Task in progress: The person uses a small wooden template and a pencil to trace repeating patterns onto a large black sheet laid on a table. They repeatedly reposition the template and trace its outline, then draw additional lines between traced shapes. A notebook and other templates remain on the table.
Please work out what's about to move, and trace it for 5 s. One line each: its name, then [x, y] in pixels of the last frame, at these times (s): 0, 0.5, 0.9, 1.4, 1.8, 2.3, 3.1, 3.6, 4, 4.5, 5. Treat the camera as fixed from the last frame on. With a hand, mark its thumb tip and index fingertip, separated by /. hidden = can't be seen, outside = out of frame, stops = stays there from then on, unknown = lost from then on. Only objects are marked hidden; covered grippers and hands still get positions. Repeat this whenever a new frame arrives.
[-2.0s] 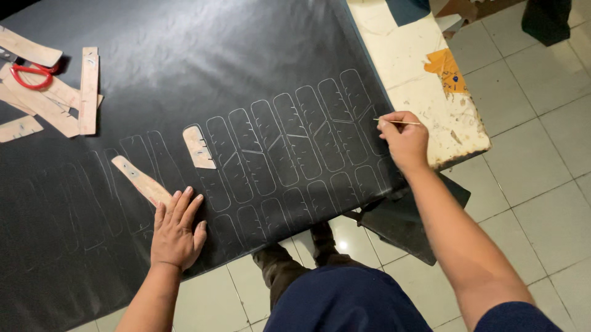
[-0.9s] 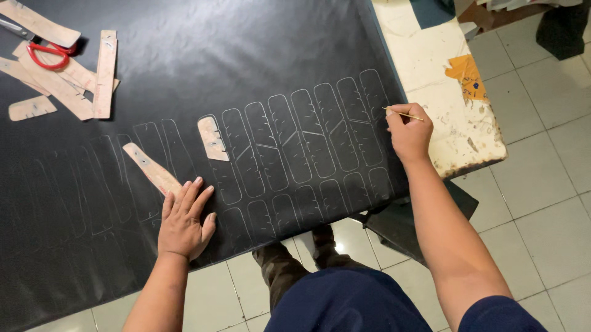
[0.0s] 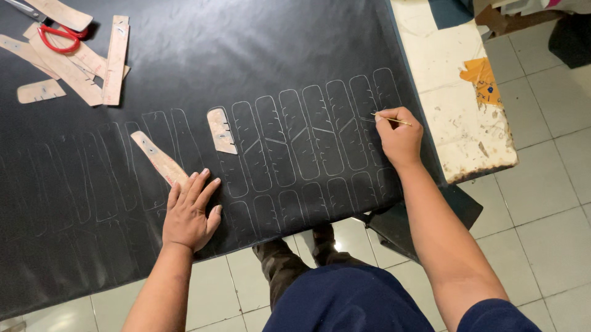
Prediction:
thin gold pencil: [392, 119] [395, 130] [394, 130] [368, 122] [373, 126] [371, 131] [350, 131] [345, 135] [323, 128] [327, 135] [316, 133]
right hand: [380, 116]/[381, 116] [381, 126]/[383, 127] [382, 127]/[383, 127] [358, 121]/[359, 119] [361, 125]/[363, 125] [361, 130]/[362, 129] [339, 130]/[340, 129] [335, 134]/[336, 133] [312, 128]/[314, 126] [316, 134]/[317, 131] [306, 134]/[308, 131]

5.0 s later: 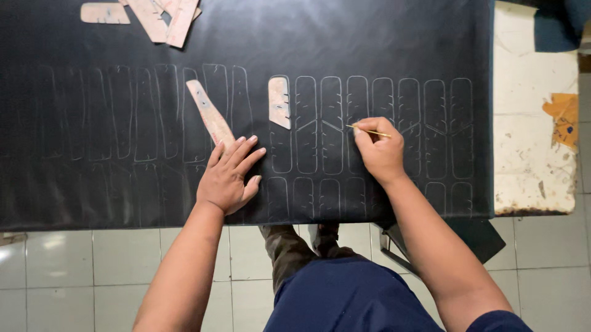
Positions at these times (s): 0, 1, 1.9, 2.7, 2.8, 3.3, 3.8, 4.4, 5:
thin gold pencil: [369, 131] [356, 132] [335, 133] [320, 129] [309, 124] [263, 120] [371, 151] [332, 146] [330, 148]
short notched template: [279, 101] [279, 101] [279, 101] [279, 101] [280, 99] [250, 91] [245, 90] stops
left hand: [258, 178]/[262, 149] [262, 176]/[264, 147] [264, 177]/[267, 147] [265, 179]/[268, 148] [265, 179]/[268, 149] [272, 185]/[273, 153] [286, 191]/[288, 158] [273, 177]/[284, 156] [275, 177]/[284, 157]
right hand: [358, 129]/[360, 127] [347, 132]/[348, 129] [325, 133]/[324, 131] [302, 127]/[301, 124] [290, 123]/[290, 122] [255, 120]/[256, 121] [360, 145]/[363, 143] [321, 142]/[325, 141] [321, 144]/[323, 143]

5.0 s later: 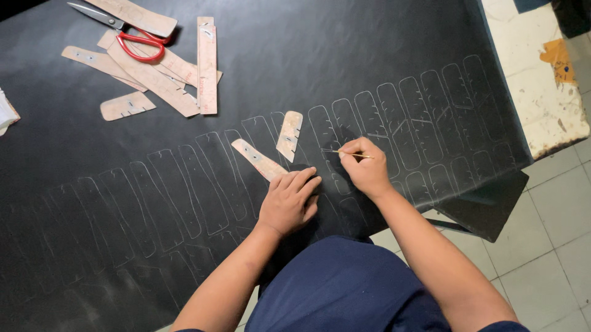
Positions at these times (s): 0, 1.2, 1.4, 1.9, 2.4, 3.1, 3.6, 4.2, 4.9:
thin gold pencil: [353, 154] [371, 165] [372, 161] [370, 154] [360, 157] [348, 152] [353, 141] [309, 172] [301, 166]
left hand: [315, 199]/[318, 178] [310, 190]/[315, 169] [309, 186]/[313, 162] [272, 212]/[262, 188] [263, 209]/[249, 186] [263, 217]/[245, 199] [266, 222]/[252, 202] [187, 252]/[163, 231] [28, 267]/outside
right hand: [343, 154]/[345, 152] [373, 171]/[367, 159] [368, 170]/[367, 153] [366, 165]/[367, 147] [356, 168]/[356, 147] [343, 166]/[342, 142] [346, 155]/[348, 132] [300, 180]/[306, 159] [292, 181]/[299, 156]

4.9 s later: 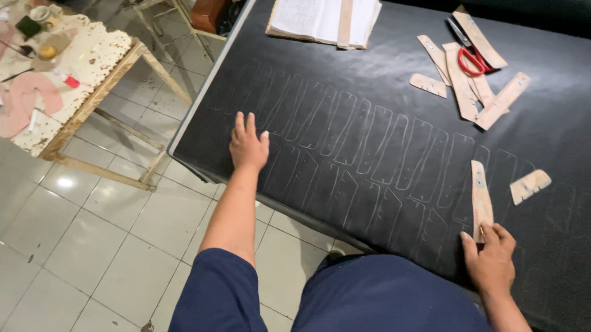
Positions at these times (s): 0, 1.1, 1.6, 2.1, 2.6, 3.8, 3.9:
thin gold pencil: [483, 233] [477, 234] [474, 233] [472, 235] [471, 235] [490, 254] [489, 255]
long tapered template: [481, 200] [481, 200] [481, 200] [481, 200] [481, 200] [491, 226] [488, 226]
left hand: [266, 134]/[249, 113] [296, 145]/[286, 126] [319, 155]/[311, 135] [353, 177]/[352, 155] [390, 200]/[396, 179] [390, 205]/[394, 183] [389, 205]/[394, 183]
right hand: [465, 237]/[484, 225] [459, 241]/[479, 227] [457, 240]/[477, 226] [456, 241]/[474, 227] [456, 241]/[472, 230] [474, 249]/[470, 248] [476, 251]/[471, 249]

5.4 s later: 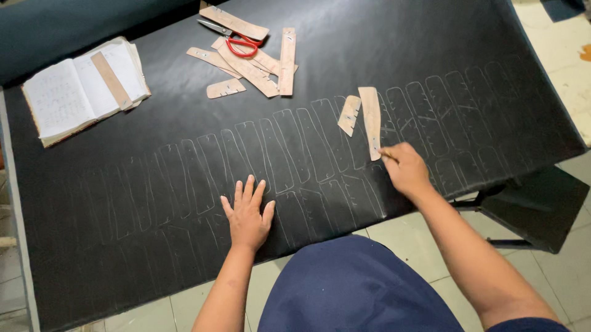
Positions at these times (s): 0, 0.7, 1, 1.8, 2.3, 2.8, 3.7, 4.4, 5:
thin gold pencil: [388, 156] hidden hidden [436, 187] [451, 185] [452, 192] [444, 214] hidden hidden
long tapered template: [371, 122] [370, 122] [370, 122] [370, 122] [370, 122] [370, 122] [370, 122] [370, 122] [363, 104]
large black sheet: [272, 134] [284, 134] [282, 120] [280, 117] [284, 120] [288, 126] [288, 139] [287, 143] [278, 128]
left hand: [272, 204]/[262, 182] [233, 252]/[237, 268] [233, 244]/[249, 253] [232, 247]/[250, 251] [239, 250]/[252, 259] [249, 259]/[261, 270] [247, 273]/[260, 284] [249, 270]/[263, 283] [237, 249]/[238, 253]
right hand: [384, 156]/[381, 149] [438, 181]/[428, 193] [418, 176]/[416, 191] [416, 183]/[419, 192] [432, 186]/[434, 194] [434, 193]/[434, 202] [428, 212]/[429, 221] [415, 181]/[416, 192] [364, 140]/[373, 136]

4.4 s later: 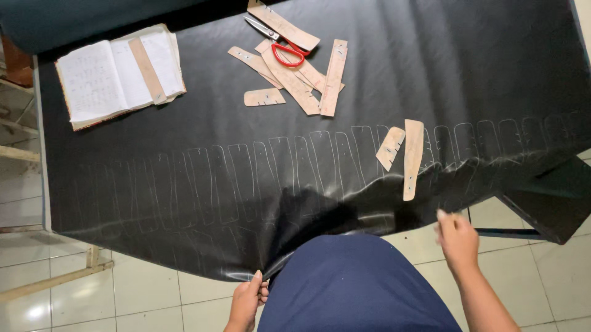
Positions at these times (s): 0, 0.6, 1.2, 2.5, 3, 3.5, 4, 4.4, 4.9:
thin gold pencil: hidden hidden hidden hidden hidden [131, 28] [133, 57] [135, 82] [137, 113]
long tapered template: [413, 159] [406, 135] [387, 107] [181, 135] [170, 142] stops
large black sheet: [309, 143] [302, 126] stops
blue-gray material roll: [102, 17] [102, 17] [102, 17] [102, 17] [102, 17] outside outside outside outside
open notebook: [120, 77] [120, 77] [120, 77] [120, 77] [120, 77] [120, 77] [120, 77] [120, 77] [112, 63]
left hand: [258, 271]/[269, 284] [249, 250]/[249, 253] [248, 189]/[235, 169] [114, 161]/[97, 145] [115, 171]/[98, 155] [137, 194]/[121, 176] [139, 199]/[123, 183] [129, 196]/[115, 183] [126, 193]/[110, 178]
right hand: [439, 214]/[438, 224] [395, 163]/[404, 160] [393, 139]/[411, 129] [216, 151]/[221, 137] [168, 69]/[164, 49] [134, 39]/outside outside [229, 53]/[243, 36] [141, 118]/[123, 93]

